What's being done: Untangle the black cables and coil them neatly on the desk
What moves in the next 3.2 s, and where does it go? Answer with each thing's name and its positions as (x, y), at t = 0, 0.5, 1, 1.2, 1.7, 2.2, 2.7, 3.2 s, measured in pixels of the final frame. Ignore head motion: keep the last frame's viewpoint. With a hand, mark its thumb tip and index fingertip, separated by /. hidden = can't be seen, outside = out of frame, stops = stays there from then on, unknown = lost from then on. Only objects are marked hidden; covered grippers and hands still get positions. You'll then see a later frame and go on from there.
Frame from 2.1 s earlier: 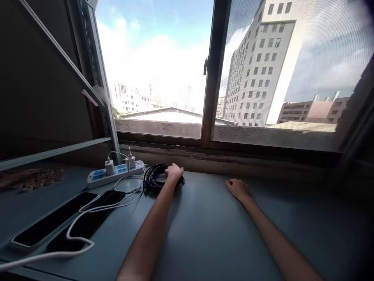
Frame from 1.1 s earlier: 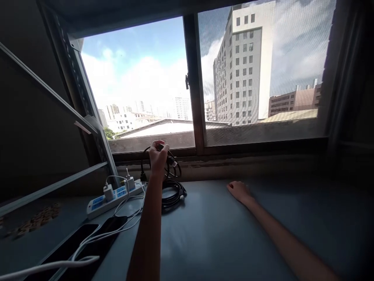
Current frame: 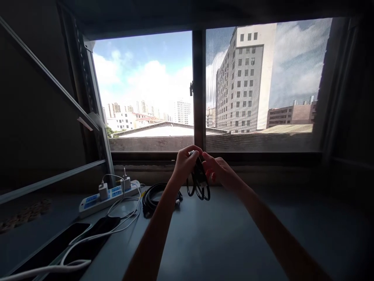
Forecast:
black cable: (199, 178) (214, 163) (218, 163) (202, 175) (201, 165) (213, 173) (210, 165) (216, 151)
left hand: (199, 153)/(202, 157) (195, 147)/(196, 141) (198, 149)/(201, 152) (196, 143)/(206, 154) (204, 149)/(208, 146) (215, 143)/(218, 152) (175, 131)/(181, 142) (173, 131)/(181, 141)
right hand: (201, 155)/(201, 177) (222, 142)/(222, 153) (229, 139)/(222, 147) (211, 159)/(205, 164) (208, 151)/(199, 156) (214, 148)/(208, 152) (255, 132)/(251, 140) (253, 138)/(249, 126)

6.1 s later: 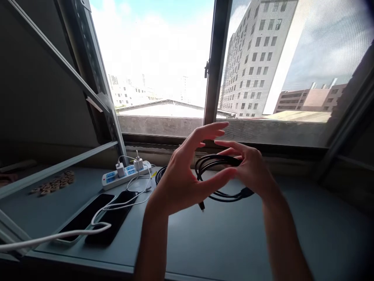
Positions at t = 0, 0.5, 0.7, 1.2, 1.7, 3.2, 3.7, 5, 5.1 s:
black cable: (223, 178) (230, 156) (221, 149) (231, 140) (226, 154) (217, 157) (211, 160) (217, 145) (217, 146)
left hand: (234, 170)/(231, 127) (214, 146)/(212, 156) (208, 136)/(200, 154) (213, 138)/(201, 164) (221, 147)/(209, 159) (213, 143)/(200, 154) (208, 142)/(193, 152) (210, 149)/(197, 153) (211, 151)/(200, 156)
right hand: (221, 162)/(215, 143) (231, 143)/(234, 133) (231, 141)/(230, 135) (244, 138)/(245, 133) (236, 141)/(235, 137) (237, 138)/(221, 139) (224, 143)/(218, 132) (233, 142)/(228, 147) (233, 141)/(228, 147)

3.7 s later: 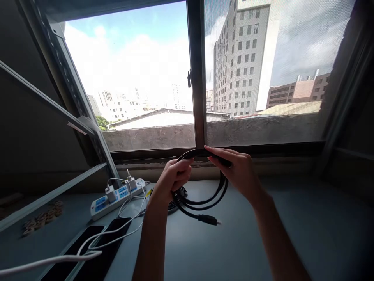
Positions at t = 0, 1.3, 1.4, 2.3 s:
black cable: (200, 181) (209, 157) (210, 157) (205, 170)
left hand: (194, 159)/(179, 174) (201, 163)/(189, 167) (203, 165)/(193, 170) (193, 173)/(188, 168)
right hand: (212, 159)/(204, 147) (225, 151)/(221, 156) (225, 150)/(222, 156) (216, 166)/(217, 166)

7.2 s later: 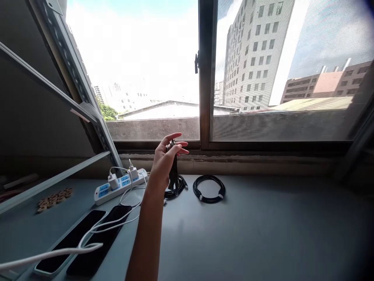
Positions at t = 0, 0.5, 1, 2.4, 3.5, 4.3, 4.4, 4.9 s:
black cable: (173, 165) (166, 164) (174, 163) (184, 167) (195, 179) (190, 165) (190, 165) (196, 172)
left hand: (182, 145)/(181, 134) (167, 139)/(167, 129) (184, 140)/(182, 134) (204, 148)/(195, 131) (193, 157)/(194, 135) (169, 141)/(169, 129) (163, 139)/(164, 130) (190, 147)/(187, 131)

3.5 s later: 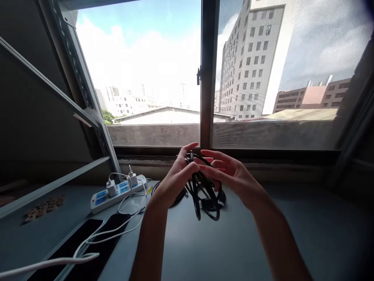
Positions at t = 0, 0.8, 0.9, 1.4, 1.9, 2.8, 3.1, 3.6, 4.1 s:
black cable: (203, 185) (197, 172) (197, 171) (202, 178) (205, 181) (214, 167) (214, 173) (206, 154) (207, 153)
left hand: (201, 163)/(200, 143) (178, 147)/(176, 136) (172, 146)/(171, 137) (198, 154)/(194, 138) (193, 151)/(199, 138) (181, 150)/(178, 135) (199, 156)/(189, 140) (167, 142)/(159, 129) (175, 142)/(170, 133)
right hand: (208, 169)/(202, 153) (231, 157)/(233, 144) (238, 154)/(240, 141) (220, 166)/(220, 146) (215, 169)/(213, 159) (262, 145)/(265, 135) (232, 165)/(233, 151) (256, 145)/(257, 139) (240, 152)/(246, 152)

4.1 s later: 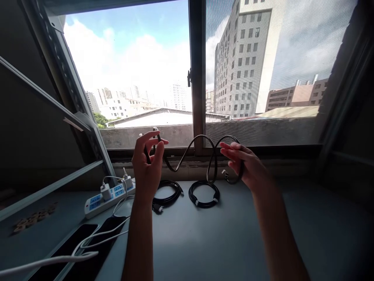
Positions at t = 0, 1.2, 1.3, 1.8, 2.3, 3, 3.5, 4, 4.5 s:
black cable: (196, 152) (201, 169) (198, 171) (198, 171) (204, 163) (203, 185) (216, 173) (208, 183) (202, 154)
left hand: (164, 143)/(160, 134) (178, 147)/(183, 142) (179, 148)/(184, 143) (173, 150)/(176, 146) (174, 152)/(176, 147) (200, 155)/(201, 154) (205, 178)/(202, 151) (197, 165)/(200, 166) (182, 147)/(176, 171)
right hand: (227, 150)/(233, 150) (203, 167)/(208, 145) (195, 174)/(201, 147) (203, 162)/(201, 147) (205, 163)/(206, 148) (198, 186)/(193, 164) (217, 157)/(217, 146) (198, 168)/(196, 160) (211, 147)/(208, 149)

